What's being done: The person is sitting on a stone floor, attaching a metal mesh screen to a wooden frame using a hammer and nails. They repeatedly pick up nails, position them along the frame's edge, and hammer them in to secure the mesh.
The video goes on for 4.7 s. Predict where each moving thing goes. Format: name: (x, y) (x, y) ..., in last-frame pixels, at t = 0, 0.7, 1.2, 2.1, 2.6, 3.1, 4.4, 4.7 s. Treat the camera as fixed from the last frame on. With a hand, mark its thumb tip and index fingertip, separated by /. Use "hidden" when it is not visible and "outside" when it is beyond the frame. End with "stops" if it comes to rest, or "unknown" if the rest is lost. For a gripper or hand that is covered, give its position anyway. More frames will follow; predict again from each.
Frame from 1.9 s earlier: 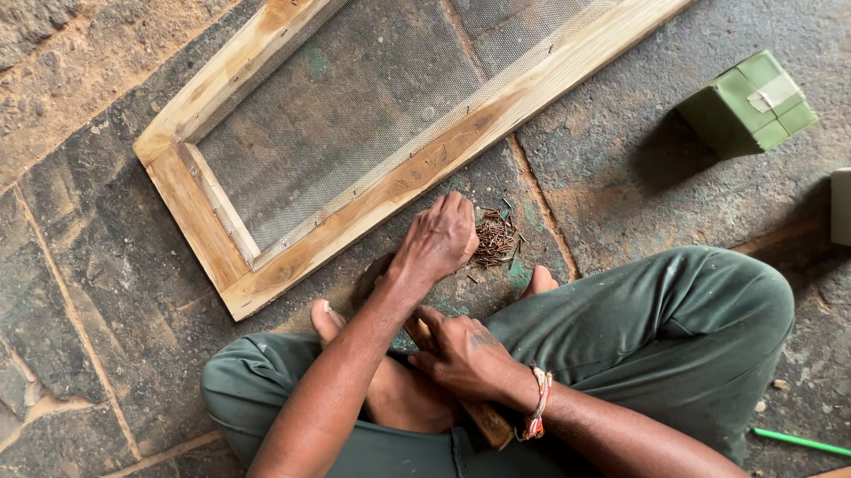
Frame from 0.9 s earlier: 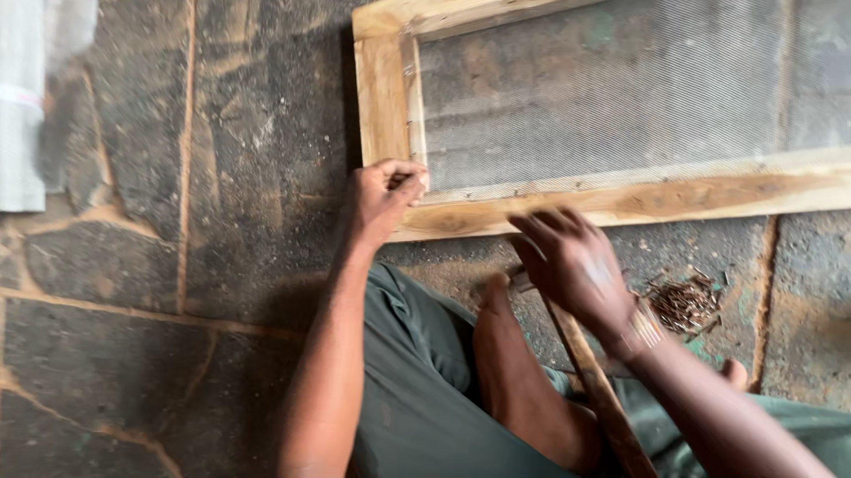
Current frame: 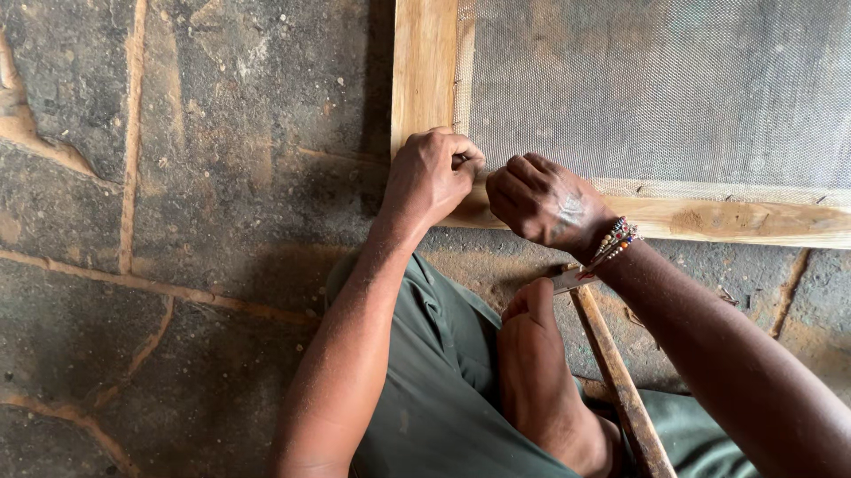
wooden-handled hammer: (614, 369) (614, 369) (639, 300) (543, 231) (562, 217) (555, 226) (548, 233) (545, 223)
small metal nail: (480, 166) (480, 180) (489, 194) (490, 196) (485, 188) (485, 188) hidden hidden
left hand: (476, 163)/(476, 163) (472, 184)/(469, 180) (480, 196)/(477, 192) (485, 200)/(478, 194) (440, 149)/(440, 119) (440, 144)/(439, 116) stops
right hand: (505, 188)/(511, 193) (591, 339)/(620, 310) (626, 348)/(657, 303) (562, 281)/(566, 233) (562, 265)/(575, 224) (560, 270)/(559, 224) (563, 269)/(553, 231) (559, 256)/(551, 215)

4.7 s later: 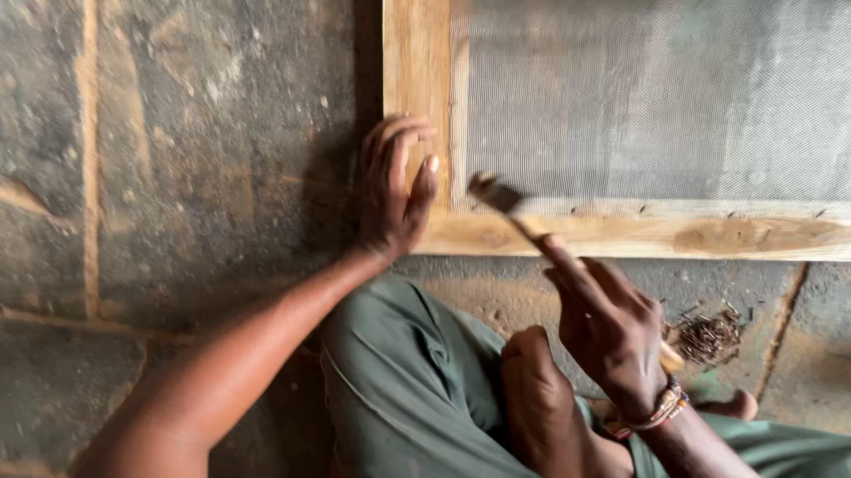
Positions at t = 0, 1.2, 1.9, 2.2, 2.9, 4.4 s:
wooden frame with mesh screen: (632, 113) (751, 88) (742, 97) (621, 110) (576, 83) (547, 78)
wooden-handled hammer: (548, 250) (587, 373) stops
left hand: (431, 159)/(424, 133) (379, 33)/(373, 45) (285, 7)/(276, 65) (111, 39)/(99, 79) (103, 3)/(83, 39) (644, 296)/(659, 281)
right hand: (556, 271)/(548, 232) (679, 228)/(646, 227) (710, 231)/(677, 222) (803, 246)/(724, 220) (603, 182)/(584, 192) (675, 291)/(668, 279)

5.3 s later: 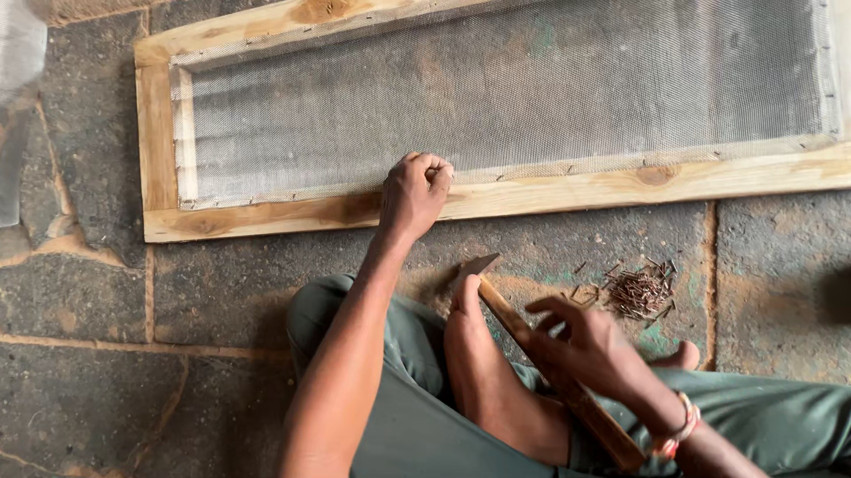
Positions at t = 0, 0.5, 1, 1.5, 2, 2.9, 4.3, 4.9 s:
wooden-handled hammer: (539, 352) (541, 305) (550, 191) (529, 137) (533, 135) (529, 144) (529, 192) (532, 166)
left hand: (452, 168)/(447, 175) (459, 175)/(451, 180) (461, 178)/(453, 180) (462, 182)/(458, 189) (456, 180)/(452, 186) (452, 185)/(449, 192) (422, 165)/(411, 145) (404, 149)/(377, 124)
right hand: (527, 333)/(532, 307) (542, 331)/(544, 316) (561, 228)/(567, 193) (547, 162)/(529, 132) (552, 167)/(535, 125) (537, 173)/(520, 136) (535, 227)/(539, 181) (542, 222)/(534, 191)

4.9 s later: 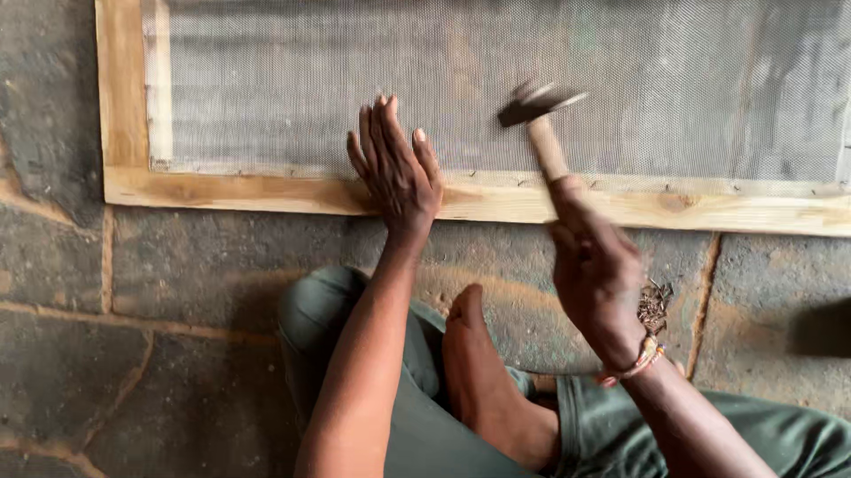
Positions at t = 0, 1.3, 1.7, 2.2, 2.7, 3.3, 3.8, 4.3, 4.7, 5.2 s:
wooden frame with mesh screen: (479, 86) (479, 86) (479, 86) (479, 86) (479, 86) (479, 86) (479, 86) (435, 90) (454, 105) (454, 105)
wooden-handled hammer: (556, 173) (531, 206) (542, 209) (540, 239) (526, 345) (517, 343) (535, 364) (535, 364) (535, 364) (531, 356)
small metal nail: hidden hidden hidden hidden hidden hidden (570, 245) (547, 227) (612, 198) (614, 203)
left hand: (416, 131)/(390, 99) (419, 132)/(396, 101) (418, 130)/(398, 100) (417, 127)/(395, 97) (549, 203)/(543, 208) (559, 258)/(559, 262) (560, 253)/(566, 252) (544, 223)/(544, 213) (613, 199)/(612, 193) (614, 197)/(615, 196)
right hand: (554, 230)/(551, 198) (550, 233)/(555, 197) (550, 235)/(544, 205) (551, 275)/(549, 239) (511, 355)/(509, 305) (496, 352)/(502, 310) (807, 214)/outside (788, 216)/(778, 222) (674, 275)/(690, 249) (507, 356)/(510, 319)

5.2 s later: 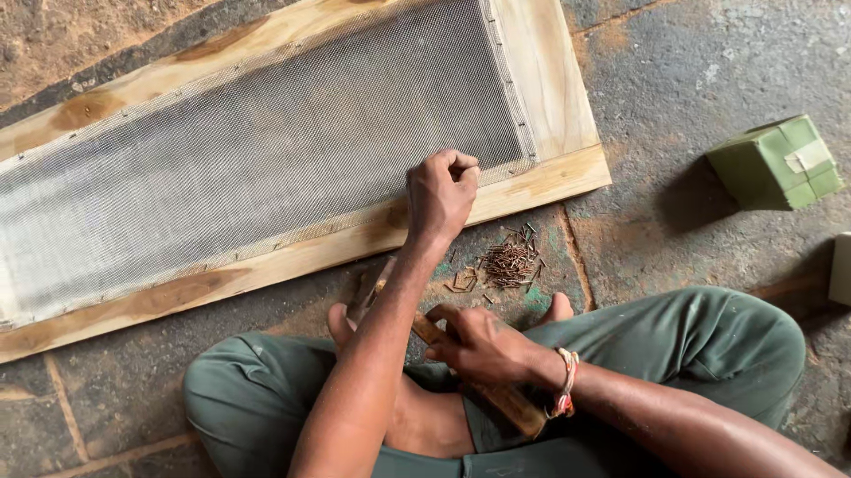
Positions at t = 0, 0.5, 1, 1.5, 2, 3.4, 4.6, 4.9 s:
wooden-handled hammer: (445, 345) (579, 289) (565, 130) (563, 134) (580, 146) (553, 205) (558, 166) (563, 176)
left hand: (472, 165)/(474, 163) (470, 168)/(463, 152) (466, 176)/(450, 157) (468, 177)/(449, 158) (474, 178)/(467, 173) (420, 170)/(408, 152) (426, 163)/(417, 148) (426, 165)/(416, 149)
right hand: (430, 354)/(432, 316) (605, 344)/(594, 307) (572, 142)/(557, 119) (565, 133)/(550, 118) (589, 161)/(577, 132) (566, 226)/(558, 196) (573, 183)/(535, 149) (584, 188)/(547, 157)

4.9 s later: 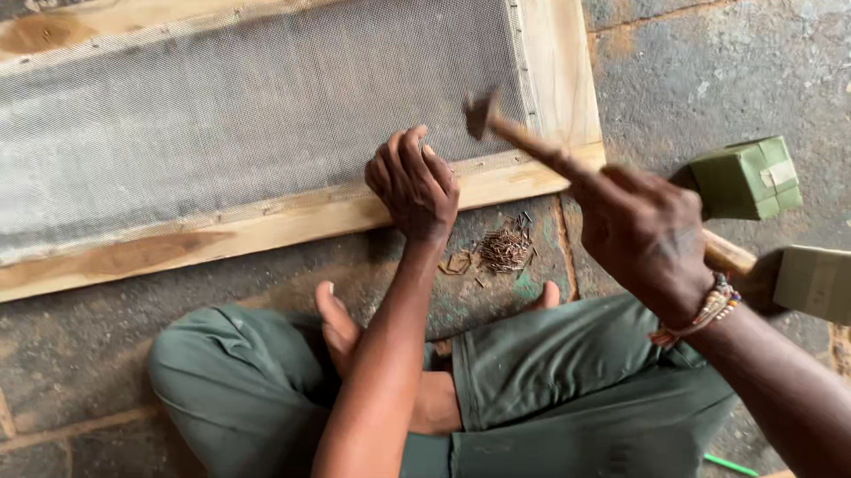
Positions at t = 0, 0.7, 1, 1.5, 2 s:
wooden-handled hammer: (572, 170) (579, 192) (594, 180) (623, 157) (615, 154)
left hand: (426, 146)/(418, 129) (423, 148)/(414, 126) (447, 155)/(438, 139) (487, 223)/(486, 208) (494, 231)/(486, 230)
right hand: (586, 184)/(555, 150) (588, 209)/(576, 182) (597, 194)/(595, 177) (615, 178)/(636, 151) (623, 179)/(631, 152)

